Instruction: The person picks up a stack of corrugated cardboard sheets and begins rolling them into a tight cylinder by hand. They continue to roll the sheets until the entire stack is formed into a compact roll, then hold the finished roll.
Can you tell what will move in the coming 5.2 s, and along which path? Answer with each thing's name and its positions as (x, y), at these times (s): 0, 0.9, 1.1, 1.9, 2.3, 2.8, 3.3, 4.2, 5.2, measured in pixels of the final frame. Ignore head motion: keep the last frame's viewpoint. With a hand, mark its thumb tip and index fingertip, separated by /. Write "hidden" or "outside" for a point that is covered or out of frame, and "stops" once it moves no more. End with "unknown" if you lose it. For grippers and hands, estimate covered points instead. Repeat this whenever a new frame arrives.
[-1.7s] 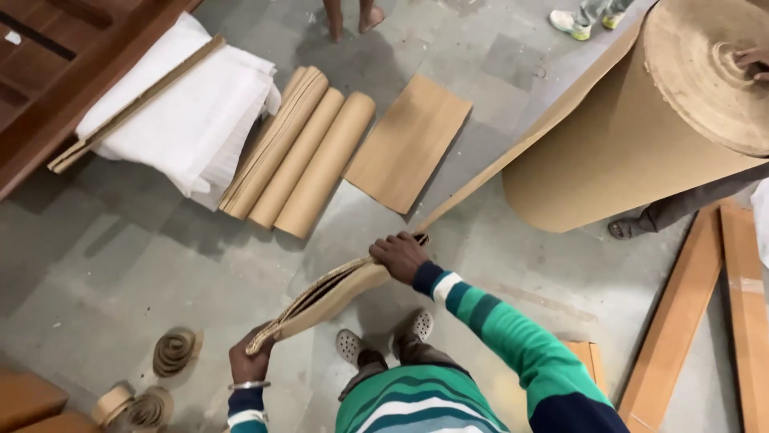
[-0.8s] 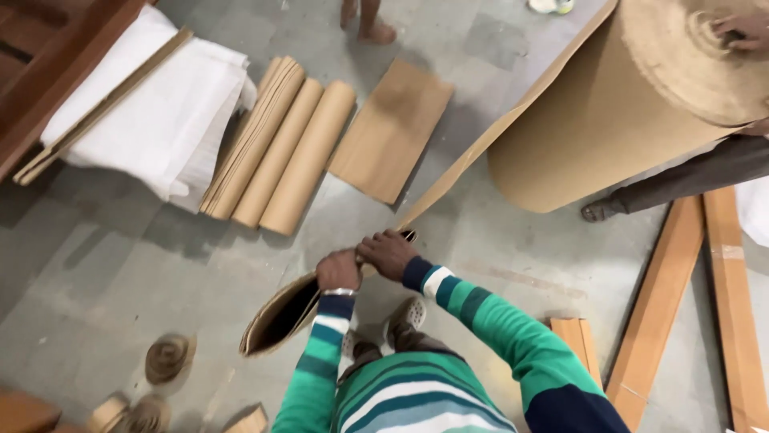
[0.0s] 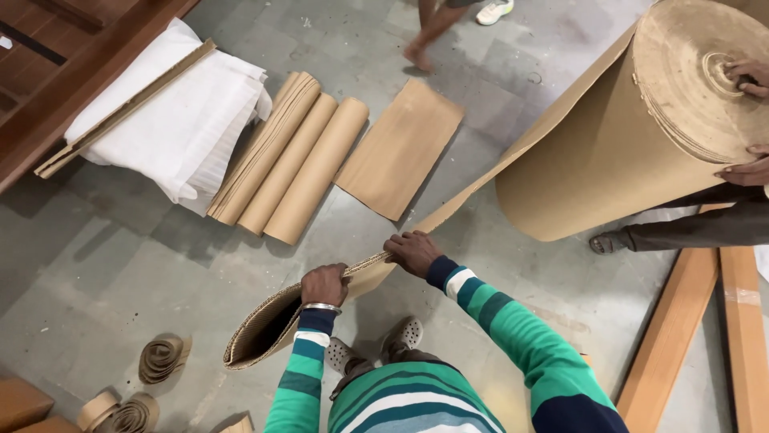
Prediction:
left hand: (350, 278)/(344, 274) (350, 278)/(343, 274) (350, 279)/(342, 275) (351, 279)/(343, 276) (350, 280)/(344, 275) (350, 279)/(345, 273) (371, 270)/(366, 268) (374, 269)/(366, 268) (379, 259)/(377, 258)
right hand: (386, 260)/(390, 250) (387, 261)/(391, 251) (387, 260)/(390, 251) (385, 262)/(391, 252) (385, 263)/(391, 252) (386, 263)/(390, 252) (386, 262)/(391, 252) (392, 258)/(397, 249) (399, 254)/(408, 251)

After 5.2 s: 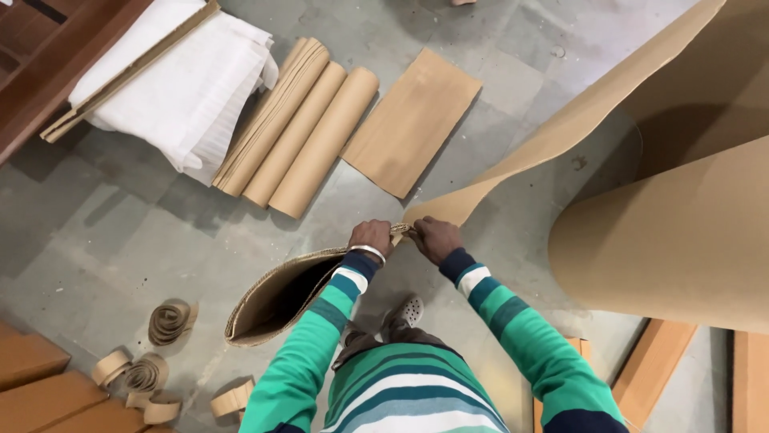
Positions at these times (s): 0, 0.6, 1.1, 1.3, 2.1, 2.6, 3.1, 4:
folded bundle of corrugated cardboard: (305, 286) (310, 293) (312, 290) (314, 288) (318, 281) (367, 292) (365, 304) (392, 278)
left hand: (388, 239)/(386, 238) (387, 236)/(385, 236) (395, 230)/(388, 229) (392, 233)/(387, 230) (396, 210)/(388, 217) (393, 228)/(386, 222) (364, 280)/(360, 261) (311, 287)/(305, 278)
right hand: (408, 236)/(418, 233) (401, 228)/(413, 232) (403, 223)/(411, 227) (407, 228)/(413, 223) (393, 208)/(405, 210) (369, 212)/(392, 212) (387, 202)/(396, 200) (304, 296)/(289, 292)

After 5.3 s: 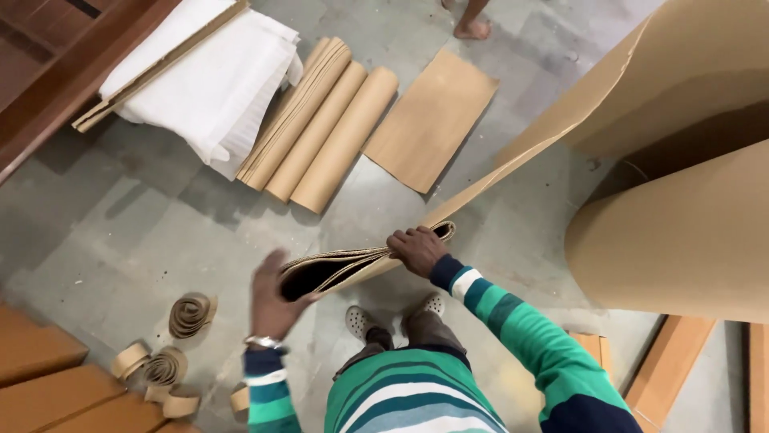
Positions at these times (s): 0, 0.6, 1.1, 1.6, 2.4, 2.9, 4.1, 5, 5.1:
folded bundle of corrugated cardboard: (356, 267) (342, 279) (345, 281) (349, 279) (360, 287) (361, 307) (445, 283) (473, 259) (473, 252)
left hand: (323, 295)/(291, 252) (389, 263)/(382, 261) (389, 260)/(384, 254) (413, 249)/(411, 246) (439, 242)/(431, 238) (434, 222)/(420, 224) (405, 228)/(404, 225) (390, 270)/(386, 251) (395, 268)/(392, 252)
right hand: (392, 255)/(395, 245) (419, 255)/(420, 241) (430, 246)/(435, 234) (444, 248)/(440, 233) (462, 232)/(459, 223) (442, 219)/(447, 218) (395, 204)/(389, 191) (404, 268)/(399, 250) (419, 258)/(415, 244)

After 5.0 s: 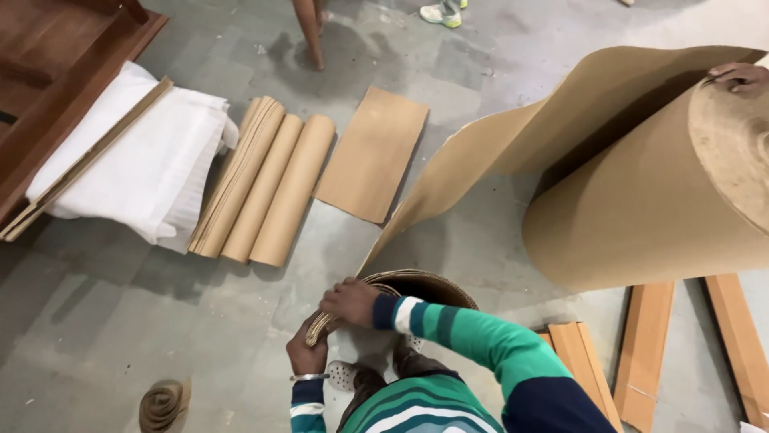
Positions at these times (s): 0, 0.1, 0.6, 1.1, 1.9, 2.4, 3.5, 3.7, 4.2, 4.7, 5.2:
folded bundle of corrugated cardboard: (402, 292) (400, 285) (354, 288) (323, 324) (320, 339) (318, 341) (322, 344) (323, 344) (324, 342) (327, 334) (334, 338)
left hand: (324, 327)/(315, 309) (327, 324)/(320, 309) (302, 344)/(295, 328) (272, 386)/(264, 367) (367, 298)/(361, 294) (367, 300)/(359, 297) (393, 286)/(385, 286) (393, 288)/(385, 288) (401, 285)/(391, 280) (400, 277)/(393, 275) (400, 265)/(388, 267)
right hand: (334, 323)/(326, 306) (349, 307)/(341, 294) (389, 264)/(390, 249) (375, 291)/(377, 278) (385, 292)/(381, 279) (397, 282)/(398, 271) (407, 280)/(402, 267) (411, 280)/(401, 268) (409, 279)/(403, 268) (418, 267)/(413, 258) (414, 251)/(412, 243)

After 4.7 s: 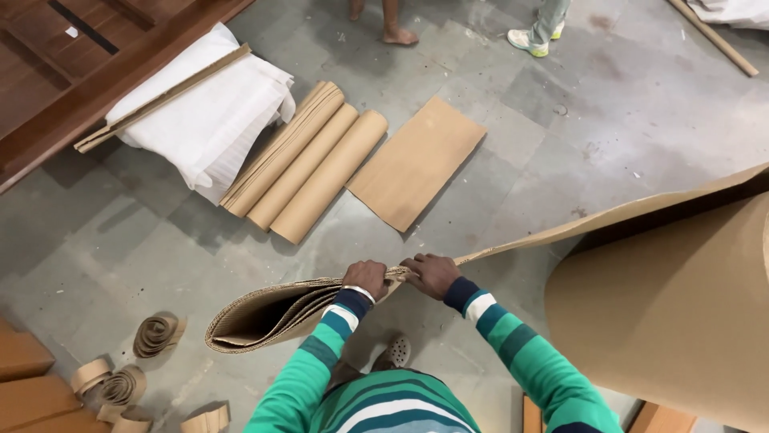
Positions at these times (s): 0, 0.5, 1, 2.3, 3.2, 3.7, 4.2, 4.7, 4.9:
folded bundle of corrugated cardboard: (298, 310) (303, 317) (302, 317) (323, 317) (386, 323) (387, 313) (395, 316) (406, 294) (396, 282)
left hand: (386, 283)/(380, 278) (389, 272)/(378, 270) (387, 273)/(377, 268) (379, 245)/(371, 246) (364, 249)/(373, 240) (362, 262)/(361, 247) (339, 284)/(333, 255) (332, 280)/(332, 266) (314, 290)/(313, 276)
right hand: (403, 278)/(402, 268) (404, 262)/(407, 254) (407, 264)/(402, 251) (384, 233)/(395, 238) (360, 235)/(378, 226) (351, 245)/(347, 228) (343, 282)/(334, 273) (350, 274)/(349, 264) (332, 285)/(330, 271)

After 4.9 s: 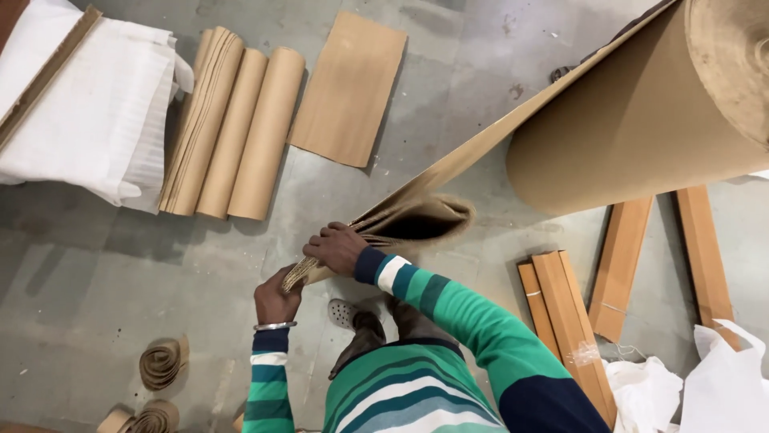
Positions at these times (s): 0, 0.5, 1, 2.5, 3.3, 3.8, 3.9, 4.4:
folded bundle of corrugated cardboard: (382, 235) (328, 276) (335, 267) (320, 284) (344, 261) (373, 254) (385, 256) (410, 251)
left hand: (304, 277)/(296, 264) (276, 331)/(266, 318) (290, 333)/(260, 295) (383, 233)/(378, 228) (367, 184)/(358, 186) (368, 184)/(357, 189) (371, 185)/(360, 187) (368, 230)/(358, 217)
right hand: (320, 265)/(312, 252) (357, 258)/(348, 239) (395, 232)/(396, 218) (405, 227)/(397, 209) (376, 164)/(388, 159) (352, 172)/(360, 164) (348, 175)/(359, 164) (347, 228)/(330, 209)

